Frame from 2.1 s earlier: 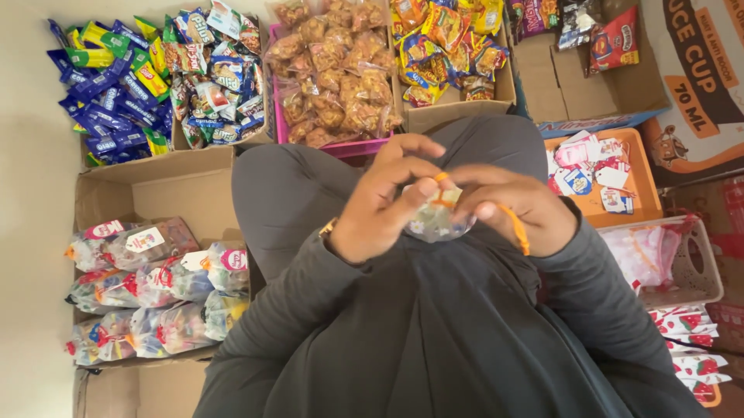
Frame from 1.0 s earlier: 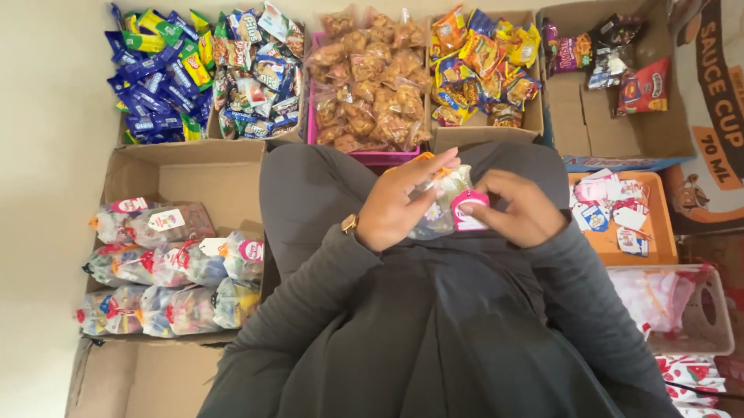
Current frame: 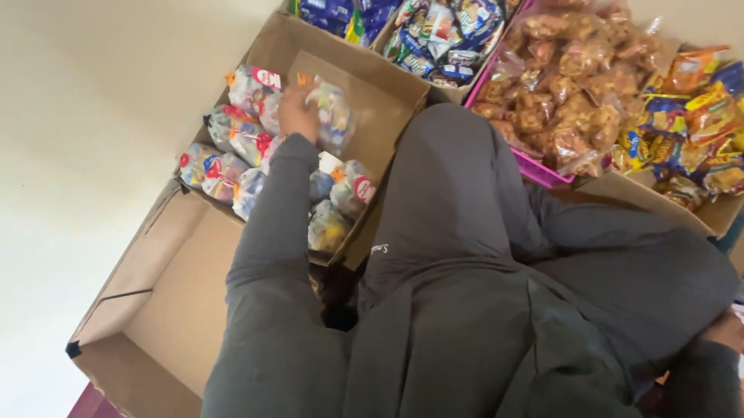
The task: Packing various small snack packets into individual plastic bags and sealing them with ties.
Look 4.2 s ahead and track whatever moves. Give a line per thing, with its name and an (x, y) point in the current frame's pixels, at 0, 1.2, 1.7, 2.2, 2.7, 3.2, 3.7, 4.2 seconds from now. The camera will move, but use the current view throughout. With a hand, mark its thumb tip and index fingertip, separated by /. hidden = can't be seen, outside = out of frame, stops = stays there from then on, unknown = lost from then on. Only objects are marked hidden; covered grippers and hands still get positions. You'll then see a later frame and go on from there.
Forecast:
frosted daisy-print bag with orange drawstring: hidden hidden hidden outside outside outside (735, 266) (711, 241)
left hand: (312, 107)/(319, 83) (402, 107)/(407, 96) (439, 97)/(444, 94) (444, 99)/(447, 98) (466, 110)/(470, 101) (625, 247)/(651, 210) (647, 212)/(651, 215) (703, 273)/(720, 257)
right hand: (707, 292)/(697, 291) outside outside outside outside outside outside (653, 260)/(661, 252)

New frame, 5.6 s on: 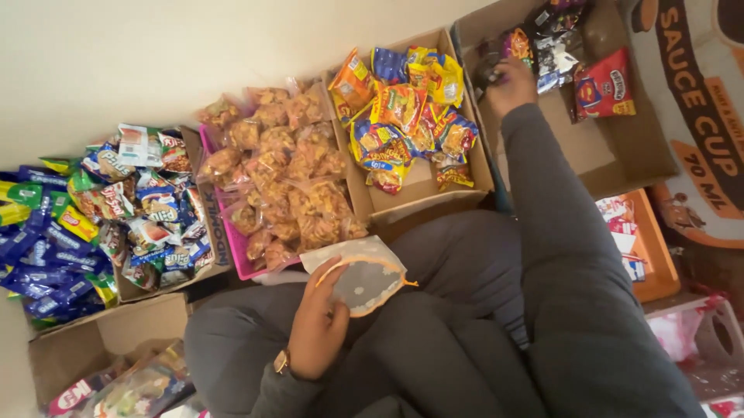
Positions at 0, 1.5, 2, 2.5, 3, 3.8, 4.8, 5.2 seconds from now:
frosted daisy-print bag with orange drawstring: (360, 279) (357, 320) (353, 381) (349, 409) (361, 388) (354, 368) (372, 353) (375, 370)
purple and black snack packet: (491, 67) (523, 119) outside outside outside (345, 389) (358, 375) (341, 400)
yellow and blue snack packet: (457, 135) (457, 135) (457, 135) (457, 135) (457, 135) (457, 135) (448, 154) (390, 399)
left hand: (340, 308)/(346, 265) (332, 339)/(340, 300) (337, 397)/(340, 344) outside/(334, 374) outside/(365, 389) (335, 398)/(337, 342) (348, 380)/(352, 323) (359, 390)/(359, 334)
right hand: (496, 84)/(498, 70) (535, 126)/(544, 104) (393, 400)/(385, 365) (385, 416)/(359, 393) (398, 372)/(378, 367) (438, 203)/(430, 185) (459, 177)/(454, 145) (415, 387)/(376, 340)

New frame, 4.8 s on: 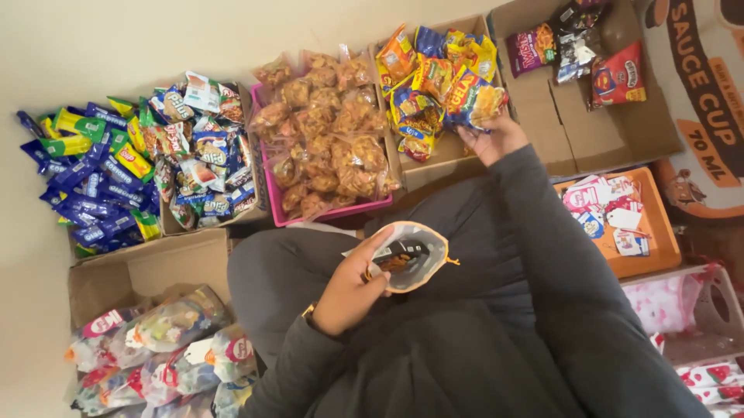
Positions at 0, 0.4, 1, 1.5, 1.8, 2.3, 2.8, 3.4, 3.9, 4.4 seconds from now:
frosted daisy-print bag with orange drawstring: (407, 255) (409, 270) (377, 269) (399, 277) (393, 304) (378, 300) (388, 274) (390, 245) (382, 232) (380, 235)
purple and black snack packet: (401, 255) (388, 265) hidden hidden hidden hidden hidden hidden hidden hidden
yellow and blue snack packet: (474, 100) (437, 250) (386, 276) (405, 278) (392, 301) (389, 293) (396, 266) (394, 243) (387, 229) (387, 230)
blue and white Pilus snack packet: hidden hidden hidden hidden hidden hidden (222, 213) (222, 213) (248, 174) (255, 201)
left hand: (383, 279)/(390, 229) (393, 288)/(396, 237) (375, 315)/(386, 264) (395, 321)/(377, 258) (373, 350)/(370, 286) (364, 318)/(384, 283) (370, 298)/(384, 257) (320, 245)/(297, 208) (273, 190)/(268, 187) (254, 204)/(238, 182)
right hand: (483, 123)/(478, 97) (453, 260)/(422, 217) (403, 279)/(390, 255) (415, 300)/(402, 279) (416, 306)/(408, 298) (424, 326)/(392, 292) (427, 269)/(417, 241) (428, 243)/(410, 210) (419, 237)/(408, 198) (412, 244)/(402, 203)

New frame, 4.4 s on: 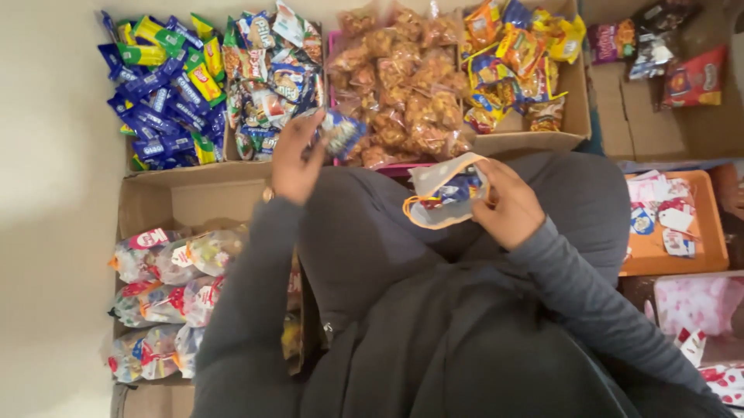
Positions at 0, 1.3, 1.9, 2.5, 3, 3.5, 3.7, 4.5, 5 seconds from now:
frosted daisy-print bag with orange drawstring: (445, 193) (458, 216) (469, 208) (464, 179) (481, 132) (470, 136) (466, 141) (459, 177) (484, 193)
blue and white Pilus snack packet: (338, 134) (462, 217) (470, 212) (452, 185) (459, 130) (457, 131) (456, 134) hidden hidden
small dark blue snack packet: hidden hidden hidden hidden hidden (160, 157) (159, 145) (446, 184) (496, 197)
left hand: (328, 141)/(322, 114) (443, 211)/(436, 202) (446, 220)/(455, 194) (314, 174)/(279, 143) (179, 168)/(162, 169) (181, 171)/(169, 170) (167, 146)/(164, 144) (441, 180)/(424, 185) (487, 193)/(485, 189)
right hand: (476, 207)/(475, 163) (478, 237)/(469, 189) (490, 222)/(486, 176) (494, 200)/(492, 147) (512, 146)/(515, 100) (505, 151)/(502, 105) (497, 158)/(493, 111) (484, 192)/(479, 145) (500, 206)/(495, 156)

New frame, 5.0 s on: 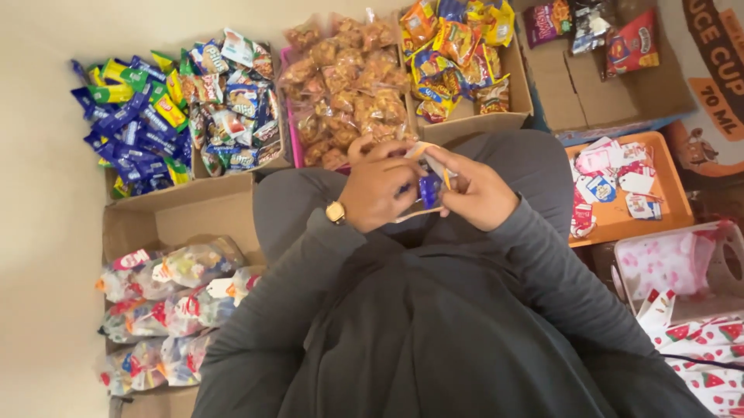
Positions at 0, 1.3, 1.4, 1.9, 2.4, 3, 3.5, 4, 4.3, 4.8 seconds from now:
frosted daisy-print bag with orange drawstring: (423, 188) (421, 200) (421, 202) (421, 205) (410, 214) (408, 194) (412, 199) (415, 203) (412, 200) (422, 205)
small dark blue snack packet: (427, 189) (422, 200) (421, 202) (411, 212) (408, 208) (408, 183) (418, 198) (422, 196) (425, 195) (430, 192)
left hand: (419, 187)/(415, 184) (412, 197)/(417, 197) (406, 196)/(416, 200) (406, 225)/(413, 196) (409, 225)/(389, 191) (368, 183)/(368, 190) (397, 216)/(373, 157) (402, 206)/(403, 204) (388, 214)/(393, 201) (392, 198)/(394, 197)
right hand: (446, 199)/(433, 152) (445, 206)/(424, 167) (446, 206)/(424, 169) (444, 207)/(423, 168) (423, 210)/(414, 181) (451, 177)/(447, 161) (480, 162)/(479, 146) (428, 221)/(420, 202) (431, 202)/(428, 199) (550, 155)/(549, 150)

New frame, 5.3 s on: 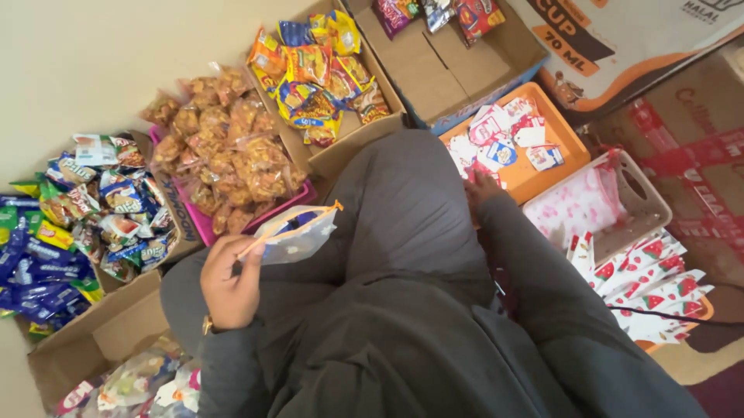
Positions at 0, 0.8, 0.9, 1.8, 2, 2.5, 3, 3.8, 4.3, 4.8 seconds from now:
frosted daisy-print bag with orange drawstring: (295, 235) (293, 233) (290, 234) (299, 247) (303, 255) (293, 264) (286, 255) (286, 306) (313, 298) (303, 300)
small pink and white gift tag: hidden (485, 177) (488, 164) (349, 198) (356, 208) (335, 243) (327, 216) (339, 266) (346, 297) (339, 297)
left hand: (260, 244)/(262, 244) (260, 244)/(264, 243) (259, 244)/(263, 242) (256, 261)/(255, 260) (256, 270)/(255, 270) (246, 288)/(243, 280) (197, 295)/(208, 296) (233, 306)/(267, 296) (297, 274)/(283, 226) (301, 276)/(288, 220)
right hand: (467, 194)/(464, 180) (480, 179)/(485, 179) (485, 169)/(488, 166) (370, 203)/(337, 158) (359, 204)/(340, 168) (358, 187)/(354, 172) (415, 139)/(415, 119) (312, 263)/(305, 258) (315, 269)/(315, 274) (311, 267)/(311, 267)

